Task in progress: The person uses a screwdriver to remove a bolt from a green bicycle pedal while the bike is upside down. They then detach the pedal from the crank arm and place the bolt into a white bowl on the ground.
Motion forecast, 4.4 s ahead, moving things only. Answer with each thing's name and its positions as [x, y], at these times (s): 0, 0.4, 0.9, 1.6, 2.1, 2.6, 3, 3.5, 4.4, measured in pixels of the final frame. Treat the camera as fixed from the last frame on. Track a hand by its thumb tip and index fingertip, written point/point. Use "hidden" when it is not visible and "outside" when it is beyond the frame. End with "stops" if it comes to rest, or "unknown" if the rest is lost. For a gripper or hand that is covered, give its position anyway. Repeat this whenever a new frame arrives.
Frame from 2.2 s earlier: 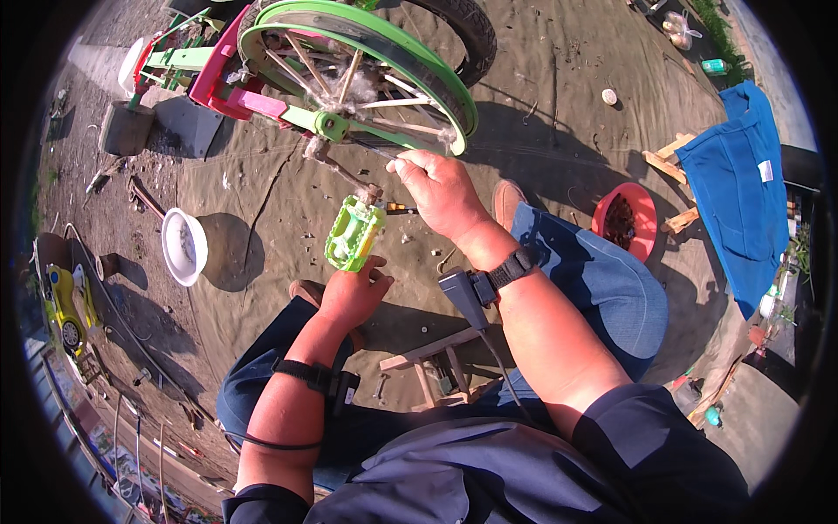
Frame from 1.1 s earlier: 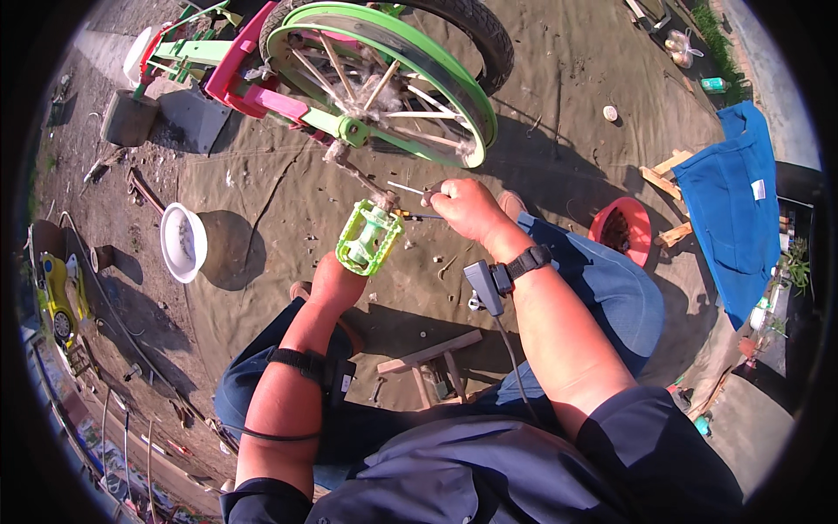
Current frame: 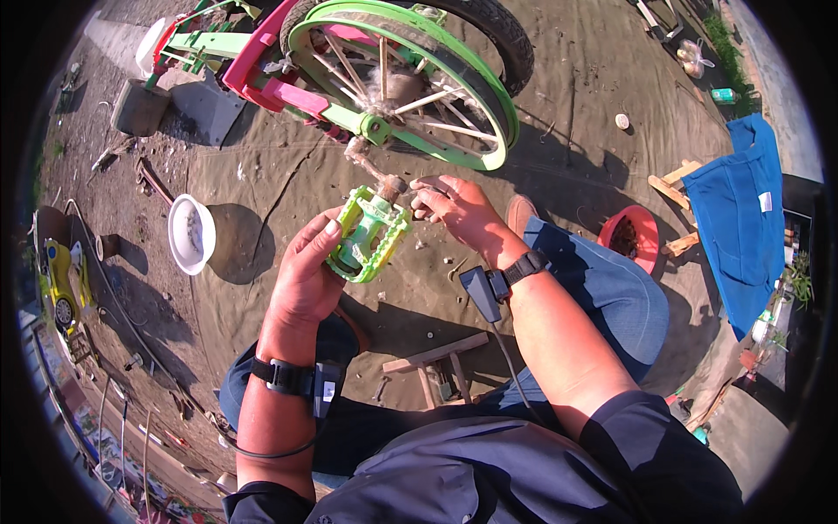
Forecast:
metal L-shaped hex key: [422, 196] [401, 200] [395, 174] [393, 177] [391, 180] [387, 178] stops
green bicycle pedal: [367, 236] [359, 239] [357, 246] [351, 262] [355, 257] [357, 252] stops
left hand: [333, 221]/[358, 207] [364, 230]/[372, 223] [360, 238]/[366, 212] [351, 184]/[336, 154] [364, 223]/[374, 218] [350, 226]/[360, 213] [350, 210]/[363, 200] [344, 212]/[360, 206] [350, 216]/[359, 207]
right hand: [424, 191]/[412, 190] [409, 187]/[400, 191] [399, 179]/[394, 176] [400, 162]/[391, 165] stops

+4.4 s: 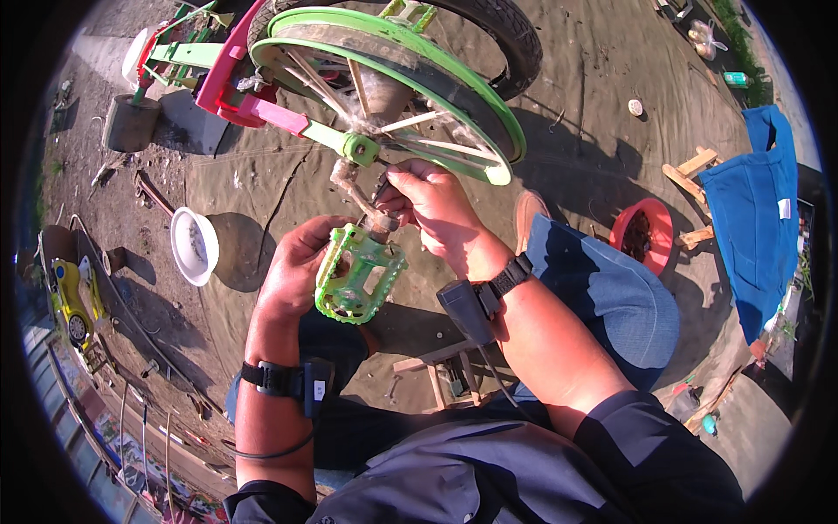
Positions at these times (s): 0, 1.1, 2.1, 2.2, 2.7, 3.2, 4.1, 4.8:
metal L-shaped hex key: [380, 187] [408, 161] [395, 163] [396, 162] [394, 155] [394, 157] [416, 186] [417, 187]
green bicycle pedal: [359, 274] [388, 255] [380, 265] [379, 260] [377, 246] [374, 243] [364, 235] [361, 234]
left hand: [345, 238]/[355, 226] [384, 237]/[384, 225] [376, 212]/[371, 190] [362, 219]/[357, 198] [352, 243]/[347, 222] [354, 252]/[351, 232] [363, 257]/[360, 241] [364, 260]/[365, 247]
right hand: [392, 170]/[384, 182] [399, 172]/[398, 177] [411, 152]/[392, 186] [406, 150]/[395, 180] [402, 147]/[389, 147] [405, 157]/[402, 162] [435, 200]/[431, 209] [443, 188]/[432, 202]

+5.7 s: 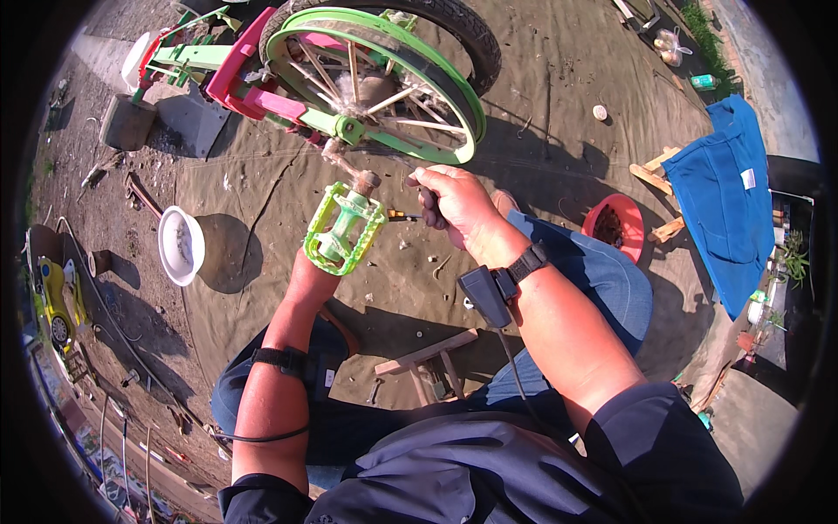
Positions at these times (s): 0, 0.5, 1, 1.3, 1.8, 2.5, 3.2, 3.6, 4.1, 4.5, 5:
metal L-shaped hex key: [395, 170] [398, 174] [393, 171] [393, 165] [387, 168] [392, 166] [408, 169] [406, 166] [403, 164] [411, 162] [409, 155]
green bicycle pedal: [343, 229] [343, 231] [341, 233] [341, 233] [338, 235] [342, 233] [348, 235] [352, 234] [351, 236] [355, 231] [365, 227]
right hand: [420, 172]/[411, 185] [413, 182]/[405, 196] [405, 191]/[400, 198] [414, 185]/[414, 183] [407, 187]/[398, 199] [417, 176]/[402, 183] [418, 180]/[408, 184] [434, 172]/[412, 179] [428, 179]/[423, 164] [441, 180]/[436, 173] [435, 172]/[429, 168]

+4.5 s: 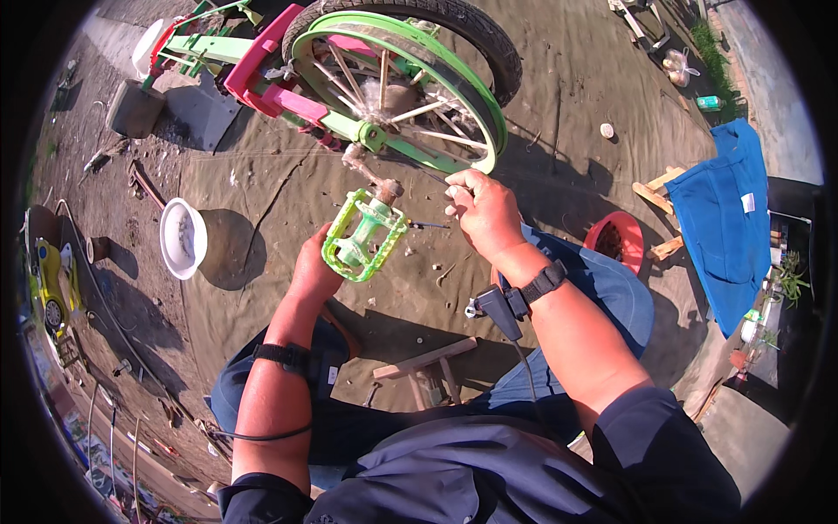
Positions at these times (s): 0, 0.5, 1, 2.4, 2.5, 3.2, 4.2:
metal L-shaped hex key: [426, 172] [426, 166] [422, 168] [420, 172] [418, 171] [411, 159] [381, 147]
right hand: [454, 191]/[449, 184] [452, 184]/[445, 180] [446, 182]/[439, 173] [460, 190]/[445, 179] [460, 190]/[444, 179] [450, 176]/[436, 166] [403, 158]/[391, 160]

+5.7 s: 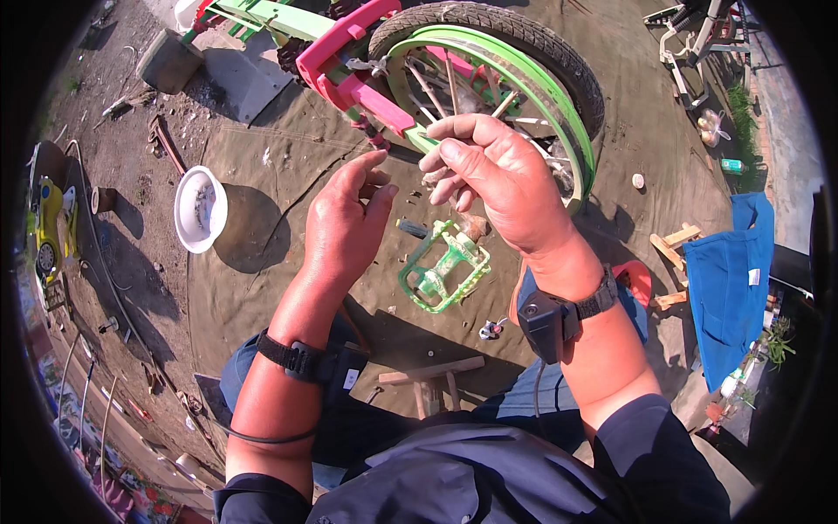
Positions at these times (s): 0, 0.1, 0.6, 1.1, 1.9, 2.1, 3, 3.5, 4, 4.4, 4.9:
metal L-shaped hex key: [407, 160] [407, 149] [419, 120] outside outside outside [488, 258] [538, 238] [461, 192] stops
left hand: [392, 194]/[383, 160] [406, 174]/[400, 135] [412, 132]/[411, 123] outside outside/[299, 16] outside/[294, 10] [464, 298]/[462, 286] [495, 341]/[513, 327] [481, 336]/[491, 319] [477, 331]/[486, 311] unknown
right hand: [449, 143]/[433, 136] [438, 143]/[423, 135] [458, 140]/[447, 115] [537, 193]/[515, 139] [573, 210]/[545, 161] [570, 209]/[543, 162] [515, 257]/[472, 269] [547, 237]/[522, 246] [483, 205]/[468, 205] stops

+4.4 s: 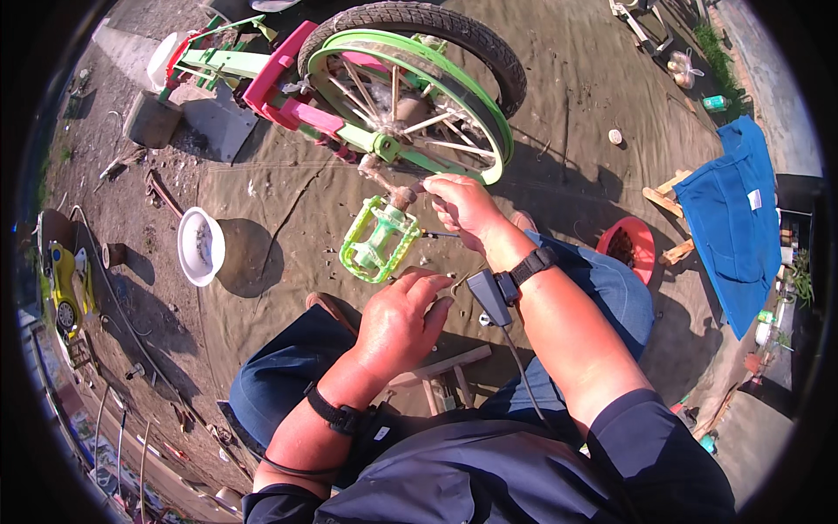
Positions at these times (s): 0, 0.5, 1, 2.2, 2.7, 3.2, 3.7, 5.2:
metal L-shaped hex key: [409, 177] [412, 176] [412, 174] [438, 190] [443, 191] stops
right hand: [430, 182]/[420, 190] [430, 182]/[419, 193] [430, 179]/[420, 192] [460, 183]/[450, 214] [464, 184]/[456, 215] [455, 193]/[469, 199] [480, 177]/[462, 209] [470, 191]/[459, 203]

